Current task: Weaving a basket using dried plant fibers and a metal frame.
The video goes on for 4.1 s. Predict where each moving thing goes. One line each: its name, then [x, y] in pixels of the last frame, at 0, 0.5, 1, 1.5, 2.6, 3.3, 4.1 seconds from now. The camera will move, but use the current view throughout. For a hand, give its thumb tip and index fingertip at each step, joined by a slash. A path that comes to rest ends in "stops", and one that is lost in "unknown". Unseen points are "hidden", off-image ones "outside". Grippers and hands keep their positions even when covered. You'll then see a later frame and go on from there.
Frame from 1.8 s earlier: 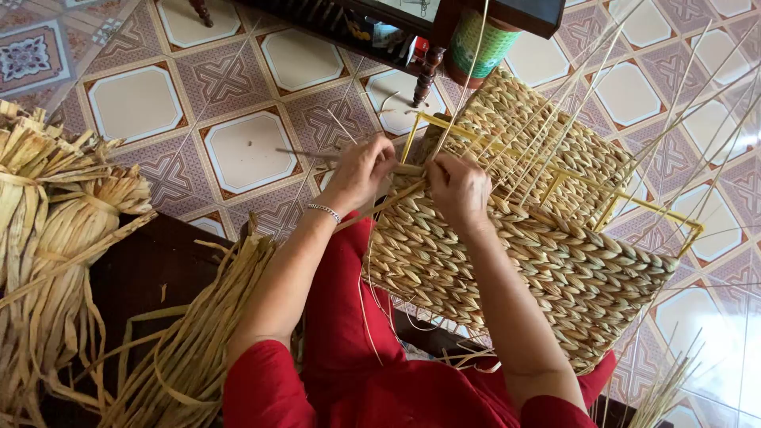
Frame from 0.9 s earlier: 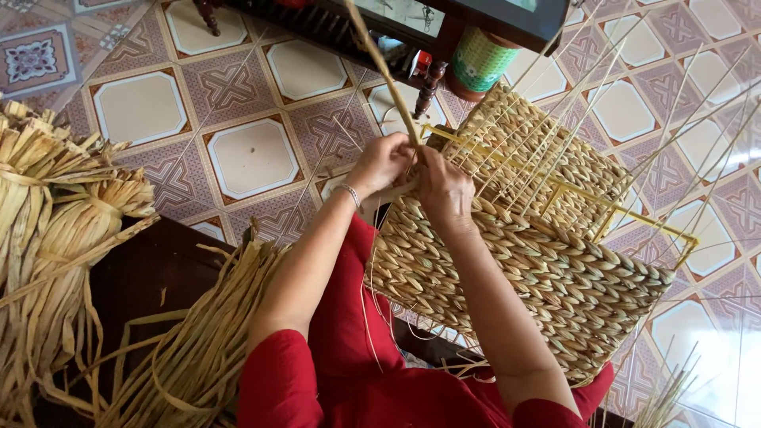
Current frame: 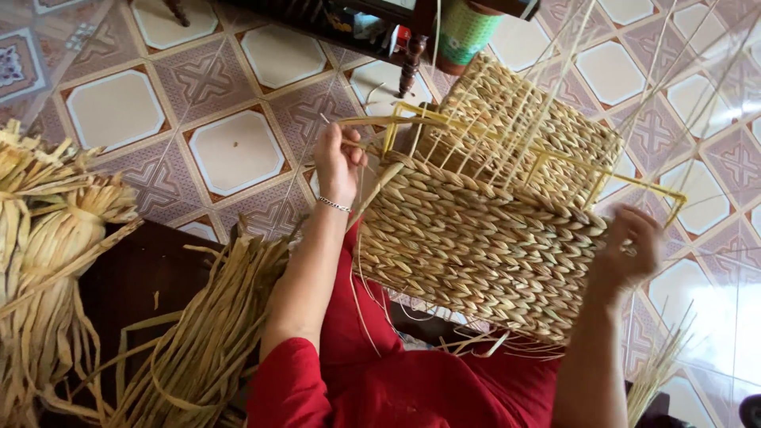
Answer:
woven basket with yellow metal frame: [490, 235] [474, 227] [451, 238] [417, 208] [403, 196] [420, 204] [421, 201]
short dried fiber strand: [363, 121] [313, 128] [287, 167] [276, 146] [250, 133] [259, 136] [260, 134]
thin pale reed stick: hidden hidden hidden hidden [628, 347] [627, 336] [570, 351]
left hand: [331, 125]/[343, 132] [334, 140]/[344, 152] [272, 180]/[299, 181] [281, 164]/[279, 167] [227, 146]/[260, 157] [276, 145]/[291, 159] [278, 143]/[289, 155]
right hand: [620, 217]/[614, 215] [600, 241]/[606, 233] [571, 227]/[573, 217] [589, 255]/[608, 245] [600, 354]/[600, 355] [656, 289]/[656, 286] [572, 361]/[573, 362]

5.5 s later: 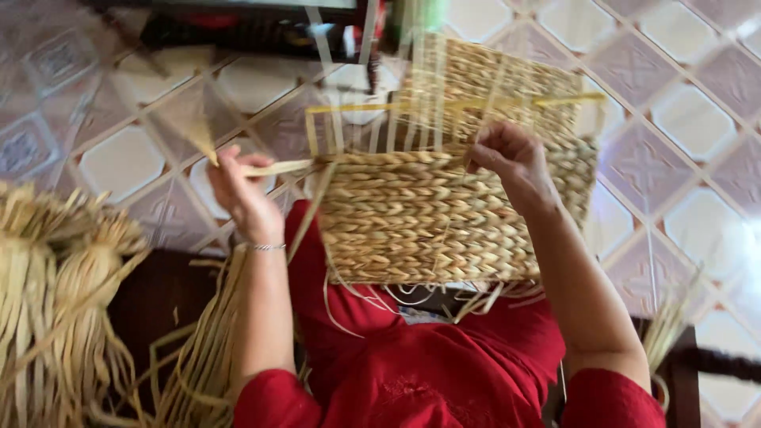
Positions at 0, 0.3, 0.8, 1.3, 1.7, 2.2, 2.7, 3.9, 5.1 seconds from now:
woven basket with yellow metal frame: [449, 202] [444, 200] [443, 193] [453, 185] [460, 181] [462, 176] [461, 175] [469, 178] [459, 189]
short dried fiber strand: [226, 166] [151, 158] [169, 159] [190, 159] [178, 141] [199, 151] [235, 42] [291, 38] [311, 93]
thin pale reed stick: [452, 208] [355, 141] [264, 92] [284, 87] hidden hidden hidden hidden hidden
left hand: [229, 154]/[233, 149] [223, 156]/[223, 140] [294, 163]/[276, 129] [289, 160]/[295, 143] [333, 157]/[327, 140] [338, 158]/[331, 146] [339, 153]/[334, 142] [332, 131]/[332, 116] [332, 127]/[334, 121]
right hand: [475, 149]/[476, 145] [357, 163]/[355, 160] [278, 134]/[272, 118] [318, 151]/[318, 152] [311, 127]/[305, 124] [292, 151]/[301, 138] [322, 123]/[329, 116] [349, 105]/[352, 115] [323, 166]/[329, 155]

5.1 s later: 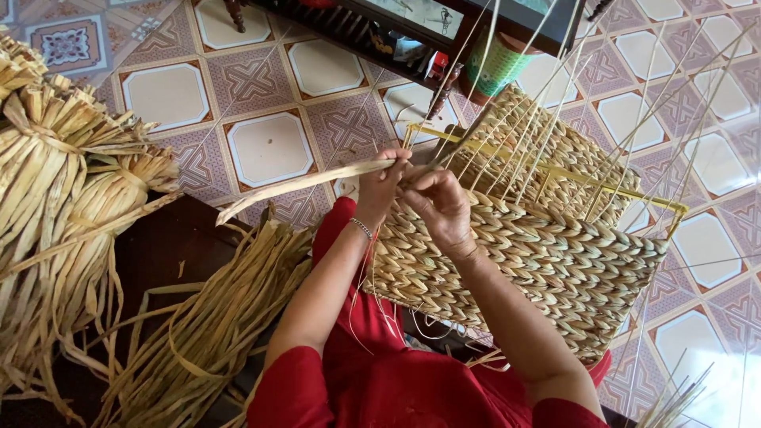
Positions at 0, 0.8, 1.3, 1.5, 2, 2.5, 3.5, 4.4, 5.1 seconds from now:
short dried fiber strand: [458, 140] [428, 239] [435, 236] [435, 236] [435, 236] [435, 236] hidden hidden hidden
left hand: [404, 161]/[407, 156] [408, 163]/[403, 150] [423, 181]/[425, 162] [421, 174]/[414, 170] [420, 179]/[412, 177] [427, 162]/[435, 167] [442, 185]/[446, 176] [447, 166]/[442, 174] [461, 179]/[452, 182]
right hand: [406, 197]/[417, 189] [416, 183]/[417, 168] [437, 161]/[444, 156] [438, 159]/[450, 166] [454, 176]/[465, 182] [444, 201]/[455, 195] [467, 166]/[476, 170] [481, 209]/[488, 212] [491, 183]/[502, 189]

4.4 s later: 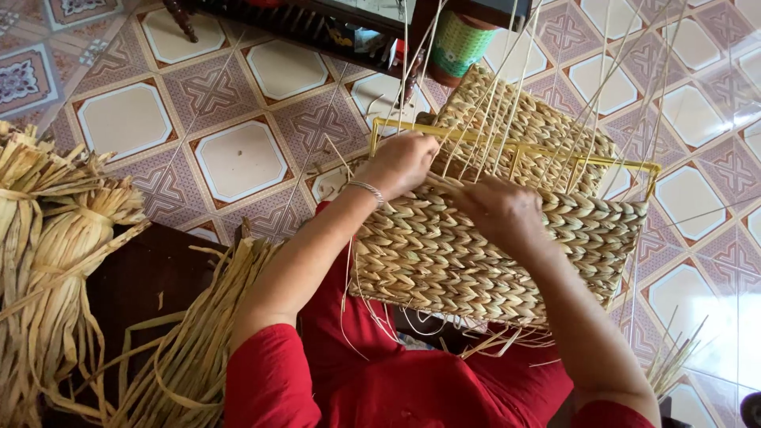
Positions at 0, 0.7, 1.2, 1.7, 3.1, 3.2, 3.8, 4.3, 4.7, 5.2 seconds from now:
woven basket with yellow metal frame: [499, 235] [494, 237] [494, 238] [492, 239] [485, 244] [485, 245] [476, 244] [465, 254] [479, 258] [489, 252]
left hand: [425, 159]/[420, 168] [437, 172]/[429, 176] [421, 166]/[418, 160] [423, 168]/[431, 172] [429, 178]/[424, 175] [435, 169]/[429, 165] [424, 162]/[392, 127] [370, 162]/[370, 159] [393, 163]/[393, 160] [399, 167]/[383, 140]
right hand: [460, 201]/[469, 202] [467, 173]/[480, 178] [443, 180]/[461, 179] [470, 199]/[472, 201] [451, 183]/[471, 189] [455, 187]/[473, 197] [565, 205]/[570, 213] [595, 282]/[578, 288] [596, 299]/[574, 299] [568, 240]/[573, 238]

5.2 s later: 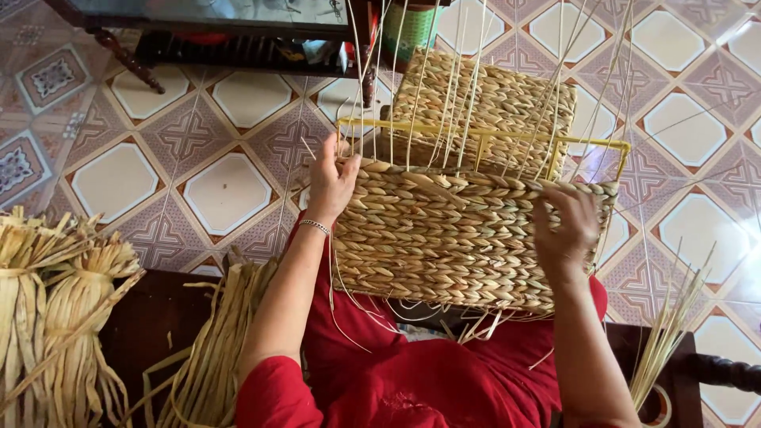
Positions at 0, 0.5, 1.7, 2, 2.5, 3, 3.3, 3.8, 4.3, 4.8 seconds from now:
woven basket with yellow metal frame: [466, 224] [472, 223] [472, 209] [473, 211] [468, 205] [469, 209] [470, 204] [472, 203] [468, 205] [465, 205]
long dried fiber strand: hidden hidden [226, 284] [261, 256] [441, 238] [544, 259] [488, 262] [485, 259] [482, 264] [481, 266]
left hand: [359, 157]/[338, 132] [412, 164]/[412, 157] [230, 294]/[221, 284] [268, 254]/[266, 246] [410, 209]/[406, 197] [404, 147]/[401, 143] [396, 148]/[393, 158] [402, 142]/[400, 137] [409, 164]/[419, 145] [421, 145]/[416, 139]
right hand: [539, 198]/[543, 194] [437, 175]/[455, 175] [457, 187]/[458, 171] [456, 193]/[462, 176] [524, 180]/[510, 184] [534, 127]/[532, 128] [417, 153]/[424, 153] [412, 162]/[422, 153] [426, 149]/[433, 131] [425, 151]/[420, 147]

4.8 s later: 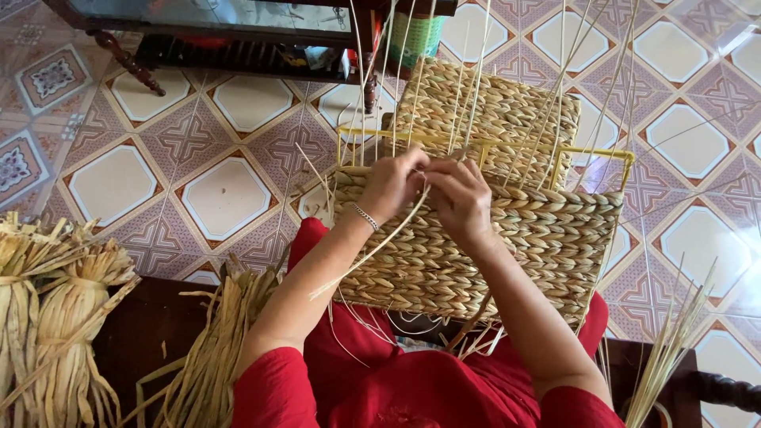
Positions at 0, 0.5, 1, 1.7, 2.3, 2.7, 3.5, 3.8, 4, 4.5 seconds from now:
long dried fiber strand: [487, 297] [500, 277] [495, 275] [517, 158] [570, 199] [557, 229] [498, 203] [504, 199] [500, 196] [492, 199]
left hand: [426, 167]/[422, 162] [421, 171]/[415, 174] [416, 151]/[431, 126] [444, 204]/[442, 188] [431, 177]/[432, 174] [439, 159]/[442, 133] [451, 172]/[439, 166] [450, 183]/[458, 178] [454, 182]/[452, 175] [446, 162]/[443, 133]
right hand: [431, 177]/[425, 173] [449, 173]/[470, 174] [472, 196]/[490, 187] [495, 138]/[498, 143] [463, 173]/[477, 171] [473, 189]/[481, 191] [448, 186]/[456, 184] [457, 187]/[471, 169] [445, 197]/[466, 184] [463, 181]/[484, 188]

